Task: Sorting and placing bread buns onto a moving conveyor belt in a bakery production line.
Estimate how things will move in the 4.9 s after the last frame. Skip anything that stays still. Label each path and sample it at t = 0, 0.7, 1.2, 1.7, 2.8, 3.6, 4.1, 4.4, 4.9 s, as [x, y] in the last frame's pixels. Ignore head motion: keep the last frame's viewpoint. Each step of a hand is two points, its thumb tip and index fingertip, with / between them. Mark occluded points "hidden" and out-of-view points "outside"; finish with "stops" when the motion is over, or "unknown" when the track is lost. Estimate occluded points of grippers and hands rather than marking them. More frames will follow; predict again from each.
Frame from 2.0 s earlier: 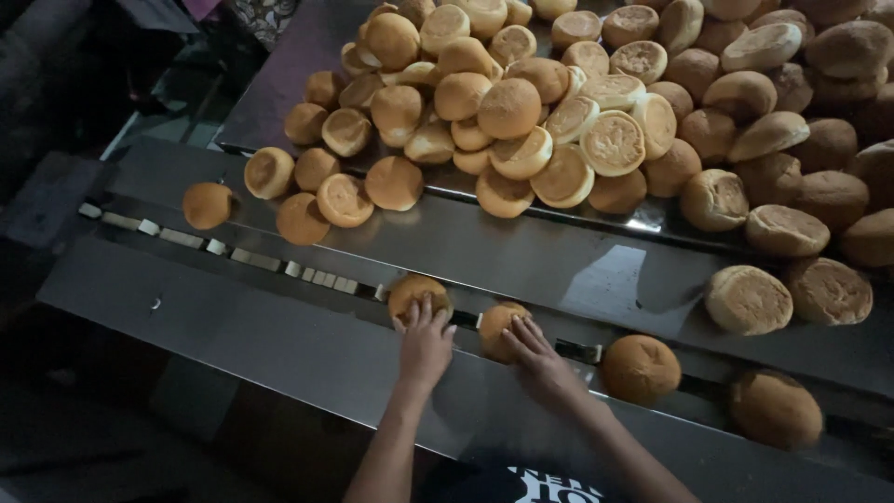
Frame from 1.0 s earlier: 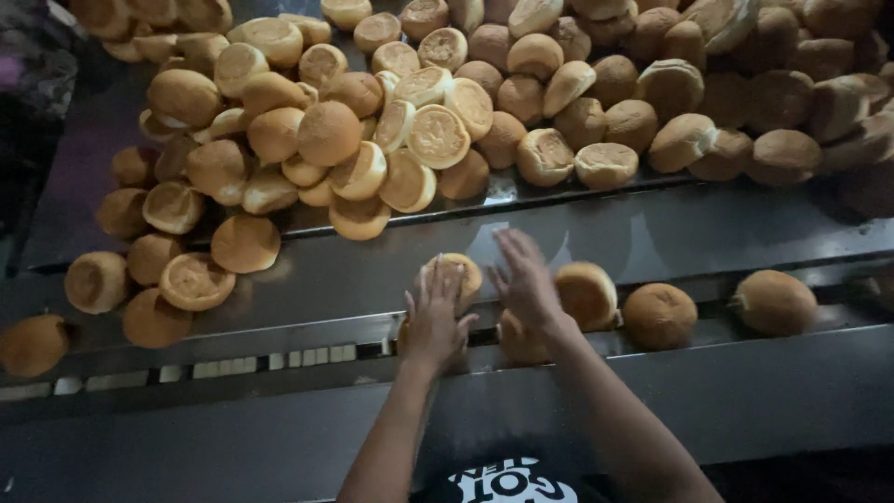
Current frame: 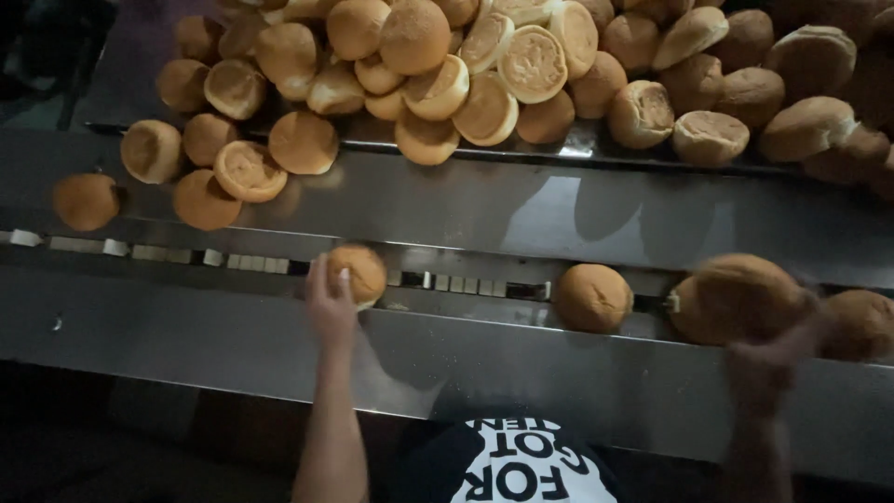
golden bread bun: [355, 275] [432, 273] [491, 282] [491, 282] [491, 282] hidden hidden hidden hidden
golden bread bun: [747, 296] [548, 289] [622, 288] [622, 288] [622, 288] hidden hidden hidden hidden
golden bread bun: [532, 63] [532, 63] [536, 61] [436, 20] [587, 297] hidden hidden hidden hidden
golden bread bun: [483, 110] [483, 110] [477, 116] [462, 114] [690, 261] stops
golden bread bun: [437, 88] [437, 88] [437, 88] [437, 88] [437, 88] [489, 15] [459, 106] [459, 263] [693, 284]
golden bread bun: hidden hidden hidden [523, 10] [523, 10] outside [668, 73] [593, 277] [627, 284]
golden bread bun: [574, 38] [574, 38] [574, 38] [574, 38] [574, 38] [565, 14] [639, 177] [630, 353] [642, 349]
left hand: [339, 273]/[320, 258] [450, 270]/[428, 236] [537, 121]/[526, 52] [436, 68]/[437, 56] [446, 264]/[434, 242] [484, 77]/[476, 65] [400, 175]/[398, 169] [415, 277]/[408, 273] [590, 306]/[603, 288]
right hand: [717, 304]/[797, 283] [526, 314]/[528, 300] [574, 310]/[569, 286] [562, 279]/[559, 256] [588, 295]/[611, 277] [540, 37]/[541, 8] [643, 151]/[652, 132] [602, 307]/[590, 297] [617, 311]/[619, 303]

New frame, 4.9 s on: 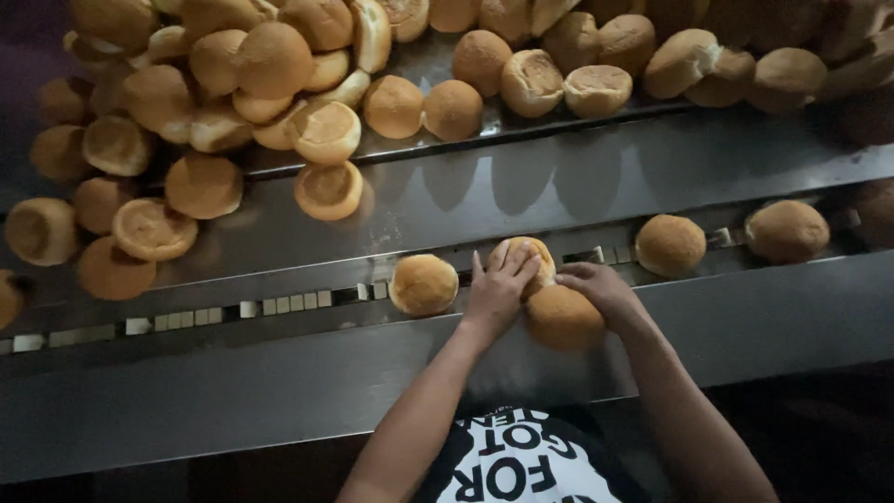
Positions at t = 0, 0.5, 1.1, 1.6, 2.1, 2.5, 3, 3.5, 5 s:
golden bread bun: [524, 263] [595, 256] [595, 256] [595, 256] [595, 256] hidden hidden hidden hidden
golden bread bun: [564, 317] [560, 309] [383, 307] [345, 324] [345, 324] [345, 324] [345, 324] [345, 324] hidden
golden bread bun: [326, 133] [326, 133] [328, 135] [355, 215] [410, 318] [480, 274] [537, 267] stops
golden bread bun: [328, 189] [328, 189] [324, 182] [372, 274] [391, 388] [344, 369] [332, 381] stops
golden bread bun: hidden hidden hidden hidden [251, 304] [251, 304] [392, 271] [480, 270] [501, 340]
golden bread bun: hidden hidden hidden hidden [299, 270] [299, 270] [362, 271] [390, 227] [432, 260]
golden bread bun: hidden hidden hidden hidden [232, 305] [232, 305] [374, 297] [439, 288] [439, 288]
left hand: [528, 281]/[537, 260] [442, 263]/[437, 237] [358, 189]/[334, 155] [356, 271]/[353, 244] [373, 378]/[378, 361] [318, 362]/[306, 355] [421, 282]/[396, 252] [421, 238]/[405, 220] [299, 315]/[317, 323]
right hand: [554, 279]/[557, 270] [567, 275]/[562, 263] [451, 302]/[441, 287] [457, 254]/[459, 229] [422, 326]/[416, 290] [477, 278]/[507, 249] [464, 272]/[446, 240] [535, 251]/[534, 254] [484, 270]/[470, 235]

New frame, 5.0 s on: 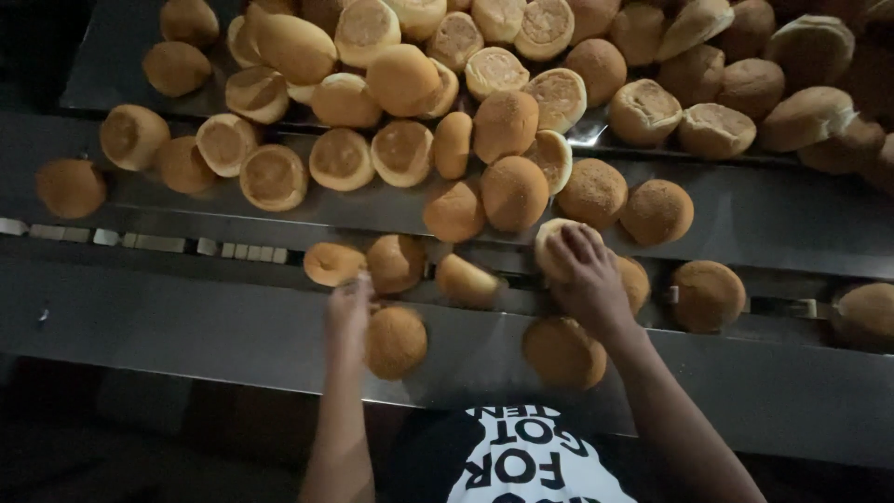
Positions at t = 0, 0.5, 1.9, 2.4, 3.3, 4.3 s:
golden bread bun: [564, 249] [583, 262] [752, 308] [752, 308] hidden hidden
golden bread bun: [468, 281] [513, 281] [561, 254] [517, 273] [631, 292] [631, 292]
golden bread bun: [454, 211] [454, 211] [460, 208] [414, 190] [398, 256] [517, 275]
golden bread bun: [453, 144] [453, 144] [453, 144] [453, 144] [453, 144] [287, 254]
golden bread bun: [506, 126] [506, 126] [506, 126] [515, 155] [530, 207] [417, 259]
left hand: [360, 274]/[371, 287] [509, 311]/[503, 272] [470, 216]/[438, 194] [422, 203]/[393, 174] [409, 287]/[387, 241] [303, 262]/[256, 257]
right hand: [552, 276]/[551, 237] [605, 251]/[598, 253] [581, 242]/[571, 248] [454, 288]/[454, 261] [529, 227]/[539, 182] [427, 303]/[409, 260]

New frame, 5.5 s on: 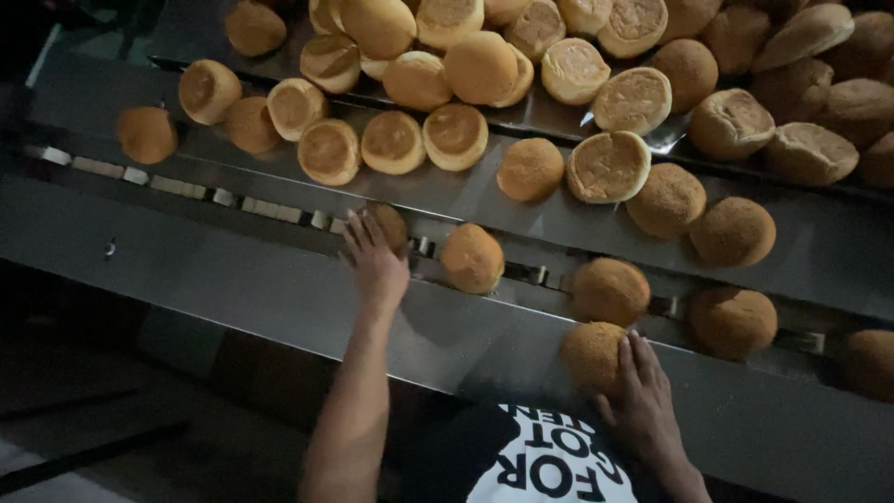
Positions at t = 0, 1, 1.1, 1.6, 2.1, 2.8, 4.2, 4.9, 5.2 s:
golden bread bun: [384, 228] [492, 260] [492, 260] [492, 260] [492, 260] [492, 260] hidden hidden hidden
golden bread bun: [596, 358] [602, 281] [604, 282] [791, 314] [791, 314] [791, 314] hidden hidden hidden
golden bread bun: hidden [390, 231] [389, 229] [475, 251] [611, 272] outside stops
golden bread bun: [609, 166] [609, 166] [609, 166] [618, 163] [508, 255] [366, 210] [636, 252] stops
golden bread bun: [631, 101] [631, 101] [631, 101] [631, 101] [522, 224] [490, 303] [748, 309] stops
golden bread bun: [531, 169] [531, 169] [531, 169] [531, 169] [531, 169] [531, 169] [380, 194] [423, 223] [423, 223]
golden bread bun: [666, 200] [666, 200] [666, 200] [666, 200] [666, 200] [666, 200] [609, 198] [457, 237] [501, 241]
golden bread bun: [732, 232] [732, 232] [732, 232] [732, 232] [732, 232] [732, 232] [692, 210] [474, 256] [513, 271]
left hand: [408, 240]/[359, 210] [391, 242]/[355, 221] [384, 244]/[356, 220] [441, 256]/[426, 234] [467, 249]/[457, 219] [385, 239]/[349, 220] [384, 222]/[337, 183] [480, 276]/[469, 247] [509, 302]/[496, 237]
right hand: [595, 403]/[623, 337] [568, 323]/[576, 275] [590, 311]/[601, 265] [605, 202]/[594, 170] [544, 247]/[538, 225] [518, 295]/[501, 282] [601, 213]/[624, 171] [467, 240]/[481, 209] [519, 229]/[514, 220]

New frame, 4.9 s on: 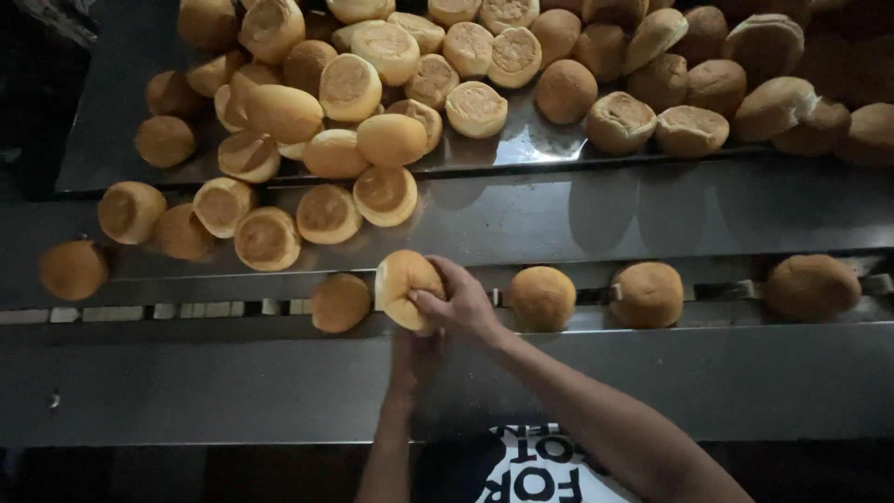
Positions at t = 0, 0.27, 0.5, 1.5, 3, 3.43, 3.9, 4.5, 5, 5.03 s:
golden bread bun: [409, 289] [453, 281] [505, 256] [517, 294] hidden hidden hidden hidden hidden hidden
golden bread bun: [423, 307] [463, 312] [446, 313] [394, 284] [597, 275] [597, 275] [597, 275] [597, 275] hidden hidden
golden bread bun: [691, 130] [691, 130] [691, 130] [706, 120] [350, 298] [392, 285] [519, 305] stops
golden bread bun: [620, 122] [620, 122] [620, 122] [620, 122] [602, 167] [497, 292] [529, 292] [616, 298] stops
golden bread bun: [328, 214] [328, 214] [328, 214] [328, 214] [328, 214] [328, 214] [342, 216] [406, 238] [308, 300] [306, 297]
golden bread bun: [386, 194] [386, 194] [386, 194] [386, 194] [386, 194] [386, 194] [406, 205] [539, 208] [439, 300] [439, 300]
left hand: [442, 320]/[425, 294] [476, 337]/[447, 278] [438, 325]/[410, 290] [361, 296]/[347, 275] [359, 316]/[304, 293] [388, 284]/[339, 262] [391, 236]/[381, 204] [408, 255]/[400, 228] [311, 322]/[298, 303] [325, 320]/[315, 300]
right hand: [420, 289]/[426, 256] [466, 266]/[459, 257] [523, 250]/[506, 246] [628, 160]/[661, 103] [578, 187]/[610, 143] [518, 273]/[503, 291] [509, 319]/[511, 295] [529, 232]/[540, 203] [471, 288]/[484, 260] [471, 294]/[478, 262]

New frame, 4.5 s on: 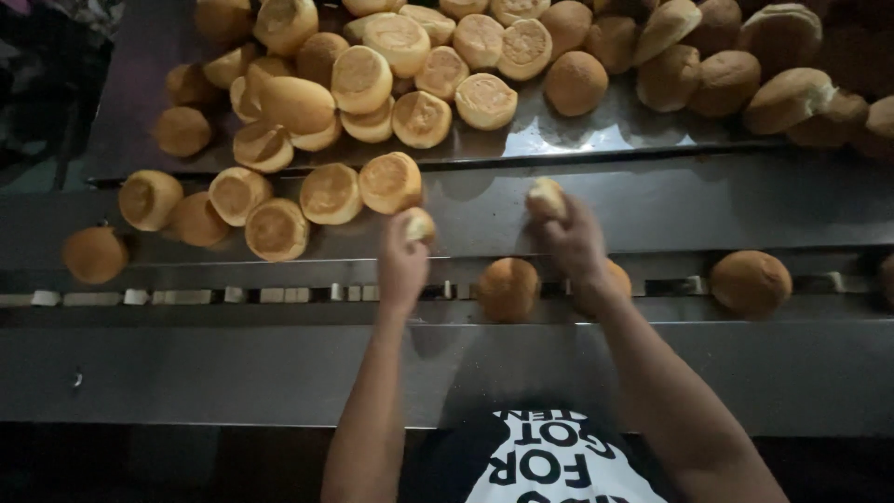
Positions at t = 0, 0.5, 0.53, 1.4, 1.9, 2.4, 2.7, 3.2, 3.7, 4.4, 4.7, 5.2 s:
golden bread bun: [415, 226] [320, 285] [318, 282] [476, 258] [476, 258] [476, 258] [476, 258] [476, 258] [476, 258] [476, 258] hidden hidden
golden bread bun: [548, 200] [448, 290] [448, 290] [533, 281] [577, 281] [645, 281] [645, 281] [645, 281] hidden hidden hidden hidden
golden bread bun: [331, 194] [331, 194] [331, 194] [387, 190] [417, 215] [333, 305] [379, 299] [390, 291] stops
golden bread bun: [390, 182] [390, 182] [390, 182] [455, 192] [560, 204] [440, 282] [430, 282] [462, 280] stops
golden bread bun: hidden hidden hidden hidden [304, 278] [304, 278] [304, 278] [359, 277] [248, 291] [318, 285] [353, 281] [409, 287]
golden bread bun: [296, 105] [296, 105] [296, 105] [296, 105] [296, 105] [296, 105] [296, 105] [433, 248] [481, 215] [412, 292] [447, 285] [508, 289]
left hand: [418, 245]/[410, 218] [322, 309]/[310, 290] [335, 307]/[326, 287] [421, 213]/[426, 181] [415, 239]/[403, 207] [310, 316]/[302, 296] [366, 308]/[360, 292] [369, 297]/[336, 273] [274, 309]/[226, 303] [331, 285]/[297, 272] [368, 278]/[343, 269] [421, 154]/[369, 100]
right hand: [538, 223]/[549, 195] [479, 278]/[493, 251] [479, 285]/[487, 253] [542, 301]/[543, 259] [545, 227]/[561, 199] [479, 281]/[486, 257] [462, 327]/[437, 301] [446, 309]/[423, 276] [490, 224]/[491, 190] [407, 312]/[406, 270] [435, 314]/[420, 282] [487, 311]/[482, 283]

